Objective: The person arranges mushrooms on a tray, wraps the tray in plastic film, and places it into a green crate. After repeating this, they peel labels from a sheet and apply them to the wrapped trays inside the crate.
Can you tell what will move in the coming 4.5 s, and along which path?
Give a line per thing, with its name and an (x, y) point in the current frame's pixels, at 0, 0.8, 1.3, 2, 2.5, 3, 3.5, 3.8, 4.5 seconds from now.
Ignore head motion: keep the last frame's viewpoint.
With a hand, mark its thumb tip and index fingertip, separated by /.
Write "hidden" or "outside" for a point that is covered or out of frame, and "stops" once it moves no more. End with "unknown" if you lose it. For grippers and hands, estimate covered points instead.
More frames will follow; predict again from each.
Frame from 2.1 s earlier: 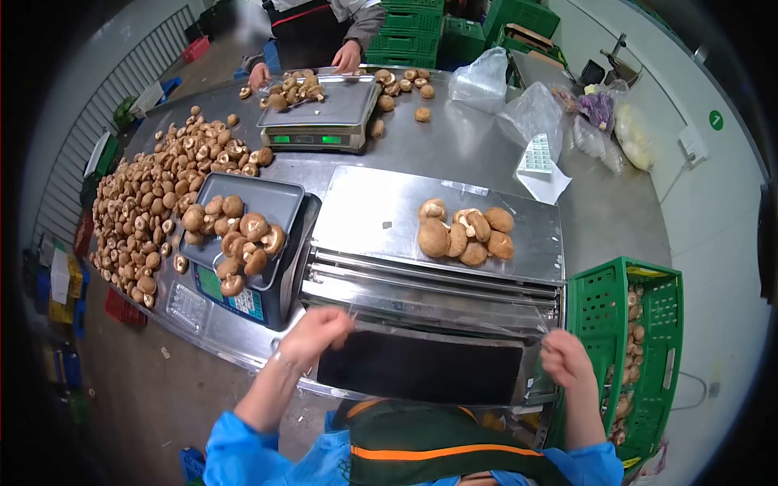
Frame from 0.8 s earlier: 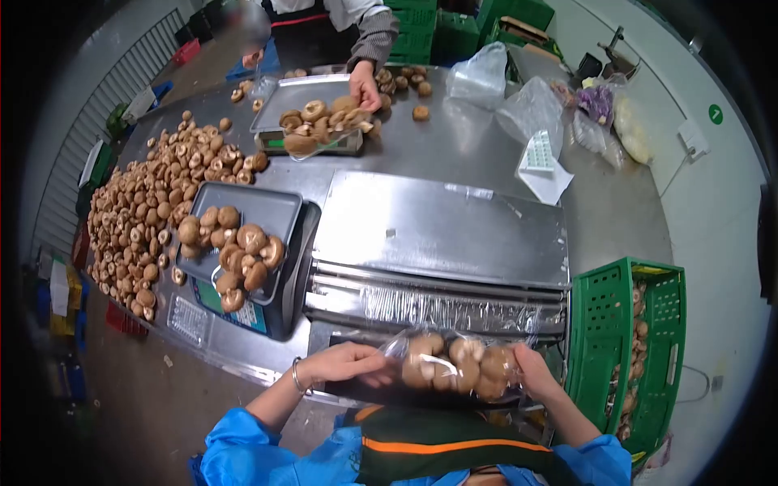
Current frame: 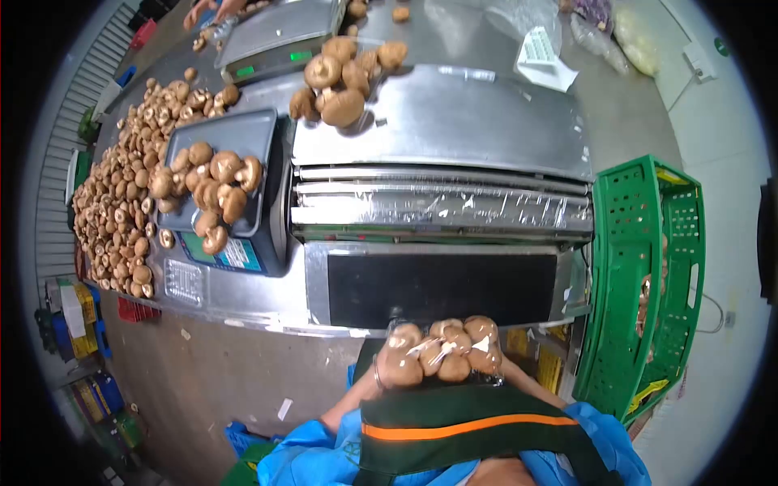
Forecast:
clear tray of mushrooms: (441, 352) (705, 276) (648, 255) hidden hidden hidden hidden hidden hidden
clear tray of mushrooms: (343, 83) (348, 76) (394, 97) (440, 93) (440, 114) (441, 104) (448, 108) stops
left hand: (425, 338)/(430, 334) (346, 36)/(325, 13) (397, 83)/(392, 66) (416, 122)/(403, 60) (418, 150)/(436, 75) (408, 161)/(389, 86) (459, 121)/(462, 100) (487, 199)/(478, 197) (375, 201)/(343, 202)
right hand: (458, 353)/(451, 339) (723, 292)/(712, 269) (639, 259)/(633, 261) (520, 138)/(540, 112) (470, 143)/(481, 101) (524, 150)/(534, 106) (482, 131)/(483, 94) (484, 129)/(485, 90) (557, 206)/(575, 217)

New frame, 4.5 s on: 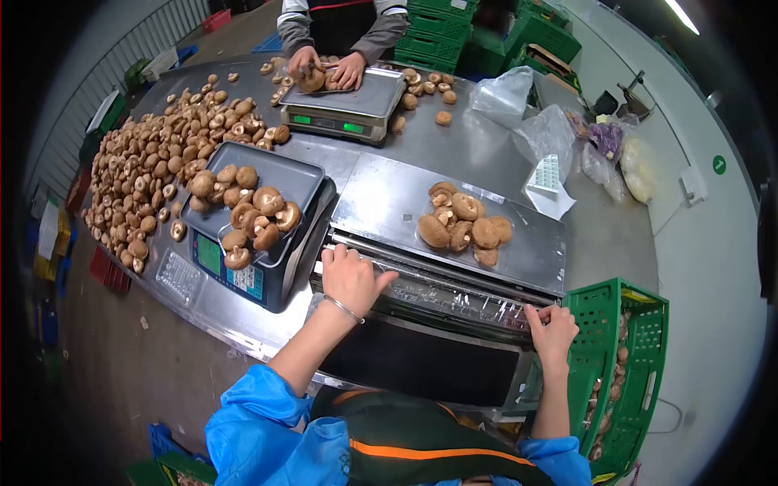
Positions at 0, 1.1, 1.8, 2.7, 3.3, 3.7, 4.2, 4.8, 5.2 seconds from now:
clear tray of mushrooms: (463, 224) (463, 219) (445, 337) (391, 415) (522, 406) (609, 403) (616, 382) hidden hidden
clear tray of mushrooms: (319, 77) (319, 77) (319, 77) (319, 77) (319, 77) (350, 169) (457, 216) (440, 202) (462, 217)
clear plastic film: (444, 298) (454, 254) (436, 305) stops
left hand: (391, 276)/(364, 269) (442, 183)/(448, 195) (406, 343)/(412, 320) (341, 381)/(348, 388) (507, 387)/(521, 360) (368, 165)/(361, 131) (442, 234)/(455, 191) (453, 249)/(459, 210) (462, 249)/(474, 204)
right hand: (527, 311)/(540, 321) (493, 205)/(481, 208) (506, 306)/(490, 318) (440, 420)/(442, 421) (553, 413)/(543, 384) (625, 401)/(618, 395) (636, 353)/(632, 350) (470, 207)/(470, 188) (492, 225)/(491, 210)

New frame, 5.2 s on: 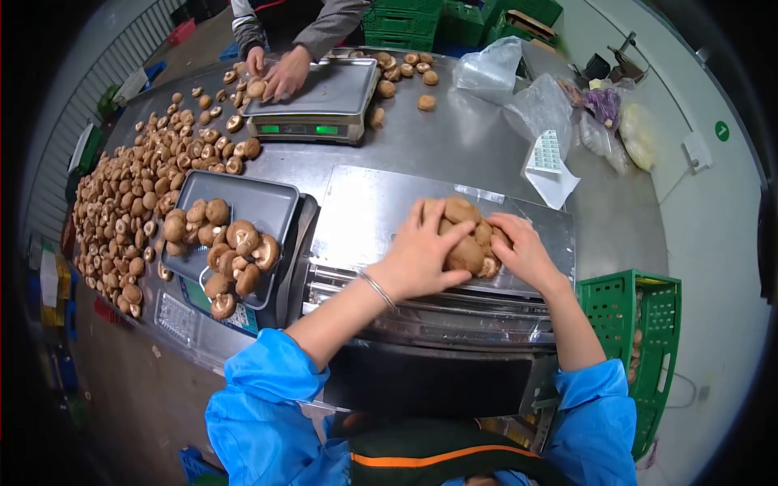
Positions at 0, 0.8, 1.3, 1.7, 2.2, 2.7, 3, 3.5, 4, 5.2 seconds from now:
clear tray of mushrooms: (459, 238) (483, 246) (482, 250) (481, 250) (485, 244) (473, 249) (467, 246) (467, 246) (467, 246) (436, 387)
clear plastic film: (438, 320) (438, 320) (438, 320) (438, 320) (438, 320) (438, 320) (438, 320) (445, 319) (490, 219) (440, 315)
left hand: (462, 273)/(472, 220) (474, 284)/(496, 229) (481, 273)/(491, 221) (466, 283)/(489, 246) (481, 267)/(488, 228) (461, 271)/(467, 214) (428, 266)/(428, 223) (394, 311)/(373, 312) (342, 148)/(384, 143) (367, 367)/(373, 373)
right hand: (495, 237)/(491, 218) (510, 294)/(514, 287) (512, 290)/(521, 278) (507, 291)/(517, 271) (504, 290)/(523, 262) (486, 285)/(508, 236) (493, 292)/(526, 239) (516, 326)/(527, 330) (632, 232)/(618, 222) (495, 384)/(481, 392)

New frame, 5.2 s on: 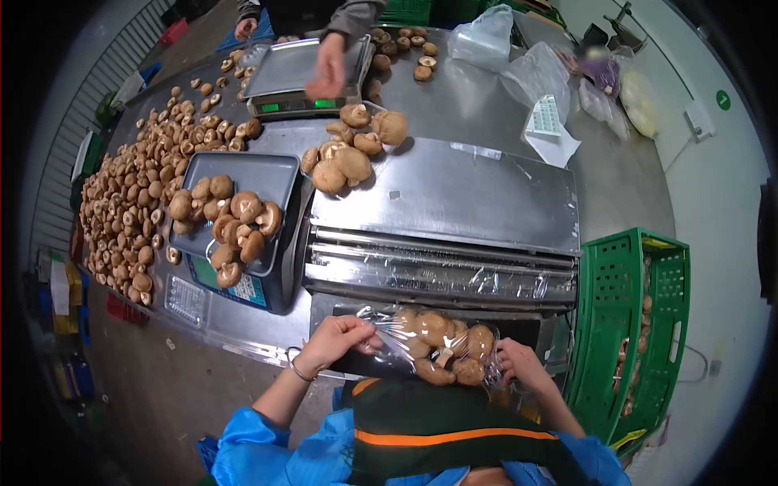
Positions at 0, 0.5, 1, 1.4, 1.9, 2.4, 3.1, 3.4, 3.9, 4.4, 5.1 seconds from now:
clear tray of mushrooms: (442, 347) (422, 397) (459, 433) (667, 392) hidden hidden hidden hidden hidden hidden hidden
clear tray of mushrooms: (350, 148) (350, 148) (350, 148) (350, 148) (350, 148) (357, 142) (460, 199) (462, 198) (457, 197) (457, 197) (459, 209)
round brown mushroom: (390, 128) (390, 128) (390, 128) (421, 171) (358, 112) (356, 134) hidden hidden hidden hidden hidden
clear plastic film: (444, 276) (444, 276) (444, 276) (444, 276) (444, 276) (444, 276) (444, 276) (444, 276) (446, 272) (474, 197) (454, 242)
left hand: (371, 327)/(377, 333) (347, 384)/(352, 389) (492, 420)/(503, 403) (448, 183)/(450, 157) (387, 113)/(366, 92) (365, 158)/(344, 103) (437, 230)/(471, 168) (436, 232)/(425, 158) (383, 267)/(363, 270) (275, 151)/(299, 162) (421, 183)/(422, 189)
right hand: (503, 343)/(489, 353) (479, 399)/(480, 399) (494, 438)/(487, 386) (684, 396)/(680, 380) (621, 388)/(627, 382) (463, 126)/(456, 105) (492, 214)/(498, 175) (480, 228)/(501, 176) (523, 282)/(536, 288) (656, 201)/(657, 216) (515, 184)/(500, 192)

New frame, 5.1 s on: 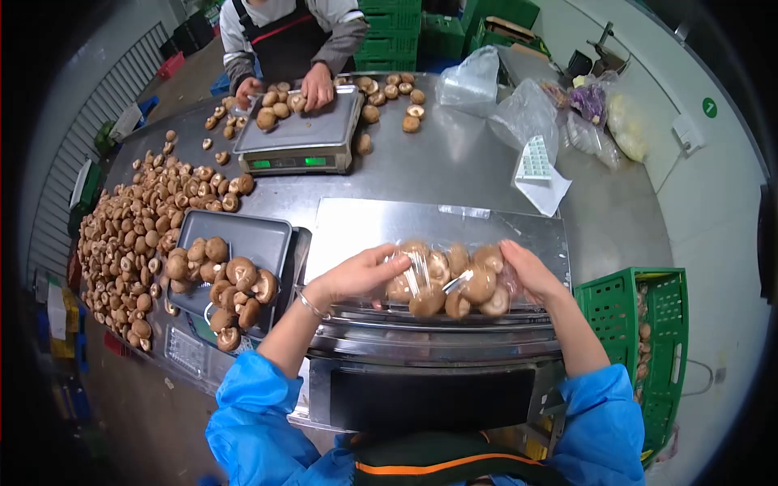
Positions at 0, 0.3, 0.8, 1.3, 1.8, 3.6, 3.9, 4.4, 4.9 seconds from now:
clear tray of mushrooms: (449, 279) (439, 401) (425, 403) (419, 459) (656, 425) hidden hidden hidden hidden
white sheet of green labels: (539, 175) (539, 175) (539, 175) (539, 175) (539, 175) hidden (516, 276) (437, 379) (501, 430)
clear plastic film: (447, 298) (438, 330) (438, 330) (438, 330) (438, 330) hidden hidden hidden hidden
left hand: (409, 262)/(411, 261) (375, 406)/(383, 398) (325, 381)/(336, 392) (400, 440)/(410, 449) (582, 420)/(594, 416) unknown
right hand: (504, 248)/(489, 256) (502, 367)/(489, 375) (514, 410)/(507, 423) (463, 468)/(438, 454) (680, 416)/(674, 414) unknown

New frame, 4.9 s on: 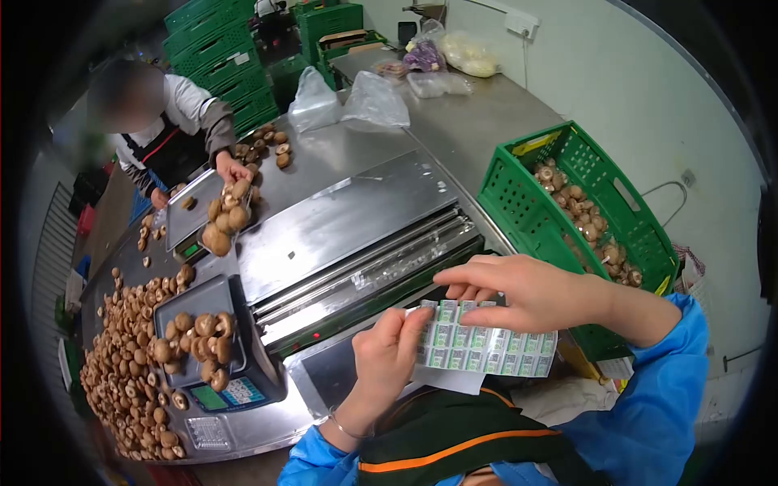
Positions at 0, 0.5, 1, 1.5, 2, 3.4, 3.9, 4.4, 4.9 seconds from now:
white sheet of green labels: (484, 343) (521, 294) (503, 324) (520, 325) (508, 335) (518, 307) (525, 311) (453, 319) (448, 319)
left hand: (425, 311)/(419, 319) (516, 208)/(523, 220) (513, 218)/(518, 225) (542, 258)/(538, 248) (564, 272)/(552, 250) (561, 250)/(557, 248) (559, 236)/(553, 236) (509, 236)/(503, 241) (510, 227)/(506, 239)
right hand: (470, 320)/(447, 283) (549, 218)/(543, 208) (544, 162)/(545, 158) (567, 211)/(568, 203) (599, 277)/(595, 267) (595, 252)/(590, 230) (621, 221)/(621, 218) (620, 300)/(628, 301) (629, 243)/(629, 241)

